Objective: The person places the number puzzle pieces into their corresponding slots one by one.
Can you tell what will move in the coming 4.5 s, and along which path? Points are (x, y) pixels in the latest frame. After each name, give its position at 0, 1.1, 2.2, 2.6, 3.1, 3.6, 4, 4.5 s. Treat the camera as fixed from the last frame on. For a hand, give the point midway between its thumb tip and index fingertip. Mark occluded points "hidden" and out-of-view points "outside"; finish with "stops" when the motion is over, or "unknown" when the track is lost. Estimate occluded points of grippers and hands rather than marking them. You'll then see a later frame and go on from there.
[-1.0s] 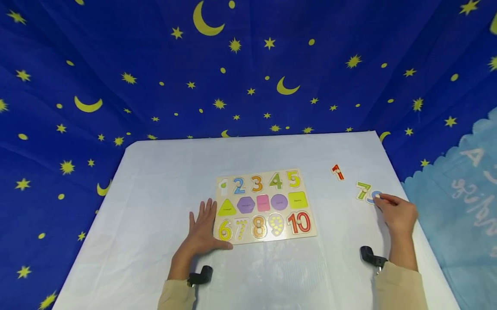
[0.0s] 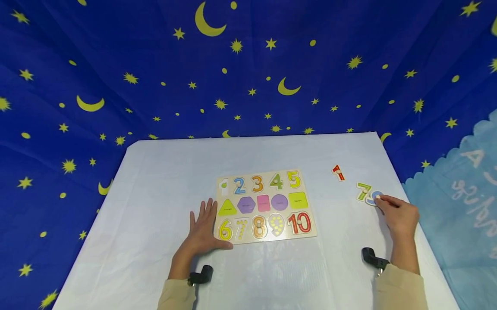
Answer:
blue number 9 puzzle piece: (374, 198) (347, 198) (310, 204) (299, 209) (291, 213) (283, 218) (278, 221) (276, 224)
right hand: (378, 197) (351, 196) (311, 204) (300, 209) (291, 214) (283, 219) (278, 222) (276, 224)

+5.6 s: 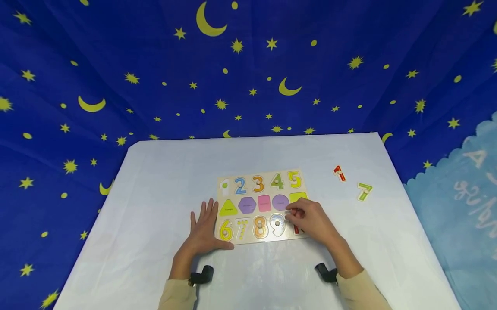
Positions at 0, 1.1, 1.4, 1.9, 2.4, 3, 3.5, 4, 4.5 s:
right hand: (285, 215) (312, 201) (316, 201) (335, 194) (358, 189) (365, 192) stops

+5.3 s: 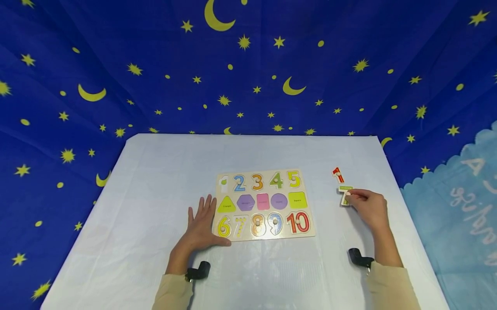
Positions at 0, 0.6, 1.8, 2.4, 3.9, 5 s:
green number 7 puzzle piece: (345, 195) (331, 196) (299, 202) (288, 205) (262, 214) (242, 225)
right hand: (348, 194) (335, 195) (300, 203) (289, 207) (262, 215) (242, 225)

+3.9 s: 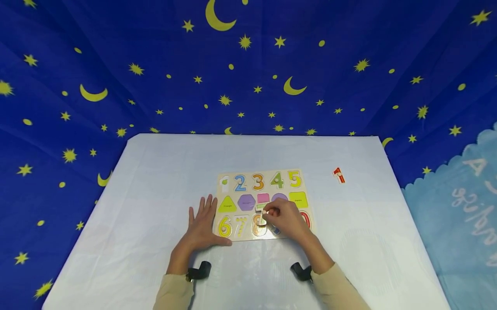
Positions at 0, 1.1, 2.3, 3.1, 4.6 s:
green number 7 puzzle piece: (262, 214) (243, 225) stops
right hand: (262, 215) (242, 225) (241, 226) (250, 216) (295, 191)

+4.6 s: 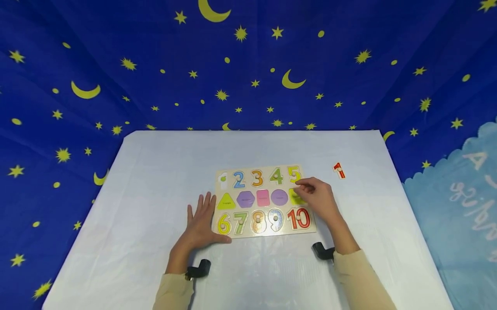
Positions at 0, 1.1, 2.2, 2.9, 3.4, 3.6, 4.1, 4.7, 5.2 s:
red number 1 puzzle piece: (339, 170) (339, 170) (339, 169) (338, 168) (337, 170) (336, 171) (328, 171) (315, 169) (300, 168)
right hand: (294, 188) (329, 174) (341, 170) (340, 170) (339, 170) (337, 171) (330, 171) (317, 169) (302, 168)

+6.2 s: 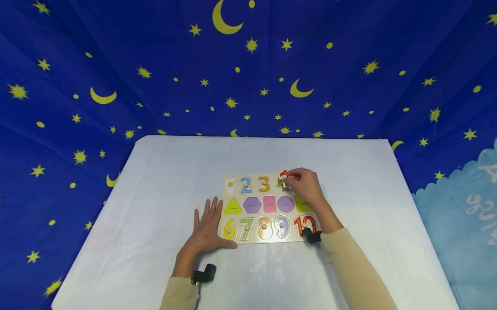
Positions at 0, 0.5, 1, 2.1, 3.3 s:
red number 1 puzzle piece: (283, 177) (270, 180) (255, 182) (237, 183) hidden
right hand: (284, 178) (270, 181) (255, 183) (236, 184) unknown

